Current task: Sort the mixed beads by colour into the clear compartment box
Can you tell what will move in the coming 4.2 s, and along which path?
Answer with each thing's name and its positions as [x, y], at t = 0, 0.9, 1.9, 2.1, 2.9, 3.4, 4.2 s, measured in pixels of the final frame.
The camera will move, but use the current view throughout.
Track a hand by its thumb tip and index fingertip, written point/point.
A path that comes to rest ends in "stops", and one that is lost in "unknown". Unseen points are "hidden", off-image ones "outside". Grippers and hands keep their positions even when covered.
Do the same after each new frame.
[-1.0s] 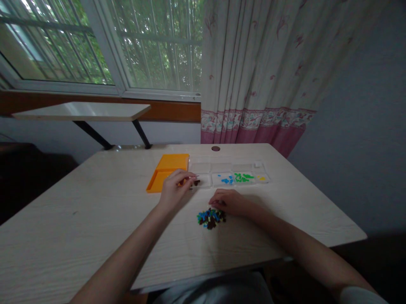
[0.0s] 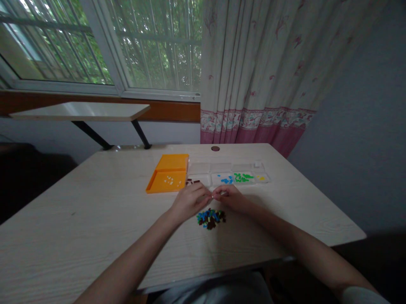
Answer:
white bead: [212, 196] [211, 196] [201, 187] [200, 186] [179, 174] hidden hidden
white bead: hidden hidden hidden hidden [214, 199] [213, 195] [202, 186]
left hand: [210, 197]/[211, 197] [209, 197]/[211, 198] [198, 187]/[200, 187] [197, 187]/[199, 186] [178, 177]/[179, 177] [212, 196]/[213, 197] [200, 187]/[202, 187]
right hand: [212, 196]/[212, 198] [214, 198]/[212, 198] [212, 209]/[209, 208] [213, 207]/[210, 207] [217, 200]/[215, 200] [214, 196]/[214, 195] [222, 207]/[221, 208]

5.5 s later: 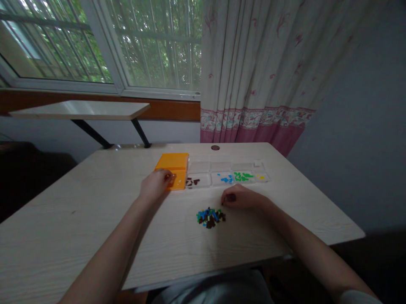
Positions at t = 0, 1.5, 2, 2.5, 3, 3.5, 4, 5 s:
brown bead: hidden [214, 199] [201, 184] [199, 181] [192, 180] hidden hidden hidden
green bead: hidden hidden hidden hidden hidden [219, 208] [213, 198] [221, 184]
left hand: [171, 177]/[171, 178] [211, 202]/[211, 200] [200, 187]/[201, 185] [197, 184]/[198, 182] [191, 180]/[191, 179] [198, 188]/[200, 188] [211, 199]/[212, 198] [212, 203]/[207, 202]
right hand: [229, 204]/[223, 205] [216, 201]/[216, 201] [224, 207]/[222, 208] [222, 211]/[221, 209] [222, 207]/[220, 207] [223, 208]/[220, 208] [213, 197]/[214, 199] [224, 188]/[222, 186]

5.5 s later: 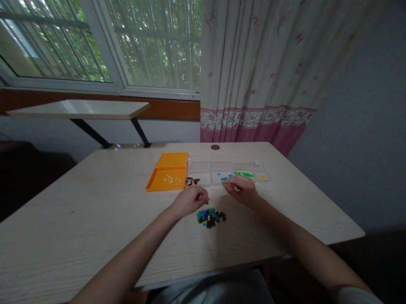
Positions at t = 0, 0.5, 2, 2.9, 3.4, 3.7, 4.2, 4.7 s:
green bead: [223, 183] [243, 172] hidden hidden hidden hidden hidden hidden
brown bead: [207, 203] [207, 202] [211, 198] [197, 179] [191, 177] hidden hidden hidden
brown bead: hidden hidden hidden [223, 213] [223, 213] [223, 213] [215, 197] [214, 199]
left hand: [208, 198]/[206, 202] [204, 201]/[208, 203] [210, 199]/[211, 199] [194, 183]/[196, 181] [189, 179]/[189, 178] [191, 181]/[191, 180] [211, 199]/[213, 199] [210, 200]/[213, 201]
right hand: [226, 185]/[224, 184] [245, 171]/[244, 172] [215, 199]/[212, 198] [228, 215]/[223, 214] [228, 216]/[224, 214] [228, 215]/[224, 213] [218, 198]/[218, 200] [216, 201]/[218, 203]

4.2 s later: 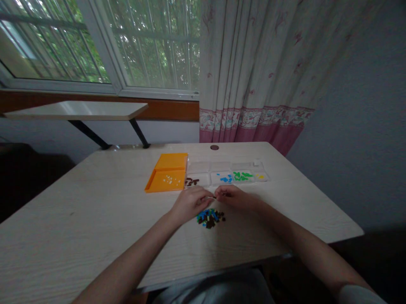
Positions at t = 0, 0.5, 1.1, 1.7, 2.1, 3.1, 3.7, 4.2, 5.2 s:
brown bead: [214, 198] [213, 199] [203, 185] [197, 178] [191, 179] hidden hidden hidden hidden
brown bead: hidden hidden hidden [220, 212] [220, 212] [214, 197] [206, 188] [200, 181] hidden
brown bead: hidden hidden hidden hidden hidden hidden hidden [217, 213] [214, 195]
left hand: [210, 199]/[212, 199] [210, 200]/[213, 201] [200, 186]/[201, 186] [194, 180]/[194, 179] [190, 178]/[189, 180] [215, 200]/[213, 200] [204, 191]/[205, 189] [198, 185]/[199, 181] [211, 198]/[213, 198]
right hand: [217, 198]/[218, 200] [216, 201]/[218, 203] [223, 207]/[221, 207] [225, 213]/[221, 212] [226, 217]/[221, 214] [216, 198]/[216, 197] [219, 205]/[218, 203] [220, 214]/[218, 212] [217, 196]/[217, 195]

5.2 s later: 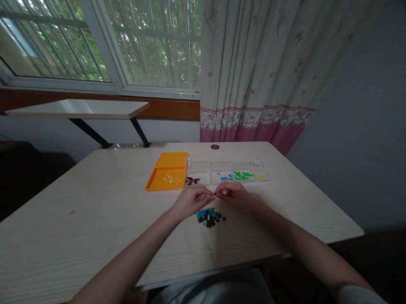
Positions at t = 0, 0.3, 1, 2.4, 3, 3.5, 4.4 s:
brown bead: [214, 194] [214, 197] [201, 182] hidden hidden hidden hidden
white bead: hidden hidden hidden [214, 194] [204, 184] [188, 175] hidden
left hand: [212, 197]/[213, 197] [212, 197]/[214, 198] [198, 185]/[201, 183] [212, 196]/[213, 195] [202, 187]/[202, 183] [187, 177]/[187, 176] [211, 200]/[212, 197]
right hand: [217, 195]/[217, 195] [216, 198]/[216, 197] [222, 212]/[217, 210] [215, 196]/[216, 195] [219, 212]/[219, 209] [222, 208]/[218, 208] [217, 198]/[217, 197]

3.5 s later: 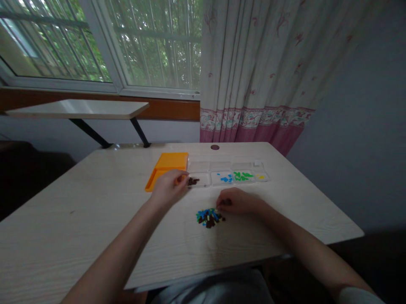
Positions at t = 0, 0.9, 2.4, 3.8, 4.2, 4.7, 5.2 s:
white bead: hidden [213, 198] [201, 182] hidden hidden hidden hidden
blue bead: hidden hidden hidden [213, 197] [216, 191] [225, 180] [227, 178]
left hand: [188, 178]/[188, 176] [211, 200]/[213, 197] [199, 184]/[199, 182] [209, 199]/[211, 199] [208, 203]/[209, 204] [205, 210]/[206, 213] [204, 206]/[208, 208]
right hand: [222, 208]/[219, 208] [218, 198]/[217, 198] [222, 211]/[215, 211] [214, 198]/[215, 197] [218, 193]/[218, 193] [227, 182]/[227, 182] [228, 178]/[228, 177]

